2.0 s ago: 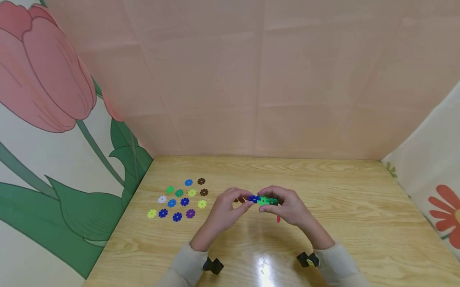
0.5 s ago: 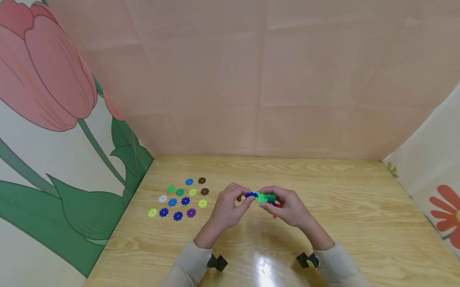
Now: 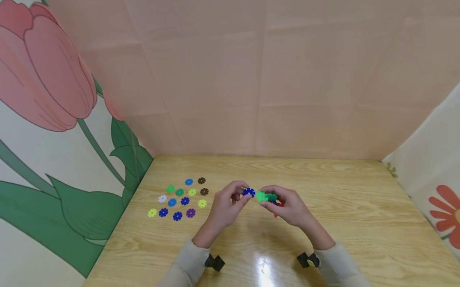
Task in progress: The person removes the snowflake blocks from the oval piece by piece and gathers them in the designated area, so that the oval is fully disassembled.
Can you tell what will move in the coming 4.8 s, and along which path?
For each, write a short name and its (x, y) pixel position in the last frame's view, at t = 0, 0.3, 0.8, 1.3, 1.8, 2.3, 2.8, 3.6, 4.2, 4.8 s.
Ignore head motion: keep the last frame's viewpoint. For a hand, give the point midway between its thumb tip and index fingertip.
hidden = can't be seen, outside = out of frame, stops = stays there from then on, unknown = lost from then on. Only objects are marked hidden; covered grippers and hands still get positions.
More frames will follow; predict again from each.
dark blue snowflake block: (249, 192) (239, 192) (224, 187) (216, 184) (214, 185) hidden hidden (214, 186) stops
left hand: (259, 193) (249, 190) (232, 185) (225, 184) (222, 183) (230, 181) (248, 185) (261, 196) (264, 198) (265, 198)

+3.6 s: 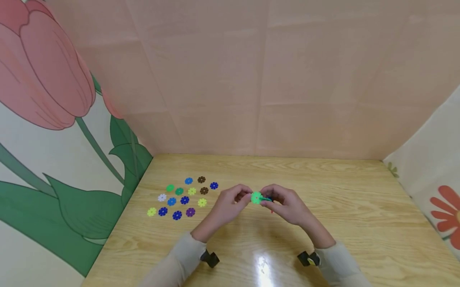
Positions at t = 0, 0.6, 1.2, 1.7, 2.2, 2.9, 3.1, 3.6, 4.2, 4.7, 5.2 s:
light green snowflake block: (256, 198) (255, 198) (254, 199) (254, 200) (254, 199) (254, 197) (255, 196) (255, 197) (243, 199) (226, 200) (218, 199)
left hand: (262, 196) (265, 198) (266, 198) (265, 199) (265, 199) (267, 197) (268, 193) (268, 198) (255, 200) (237, 200) (229, 199)

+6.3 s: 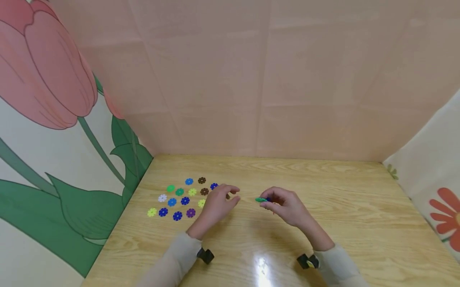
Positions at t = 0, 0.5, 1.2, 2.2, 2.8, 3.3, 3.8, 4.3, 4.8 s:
dark green snowflake block: (261, 199) (258, 201) (254, 197) (236, 199) (217, 204) stops
dark blue snowflake block: (268, 199) (265, 200) (262, 200) (264, 199) (264, 201) (262, 202) (259, 203) (257, 204) (255, 204)
left hand: (249, 195) (266, 202) (266, 200) (245, 198) (226, 202) (228, 196) (264, 202) (268, 206) (265, 205)

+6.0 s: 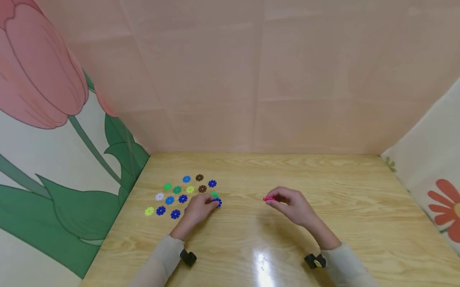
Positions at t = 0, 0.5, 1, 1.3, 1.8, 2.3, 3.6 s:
dark blue snowflake block: (217, 203) (216, 205) (210, 206) (206, 211) (206, 212) (206, 213) hidden
left hand: (226, 204) (226, 206) (220, 208) (216, 211) (233, 205) (263, 200) unknown

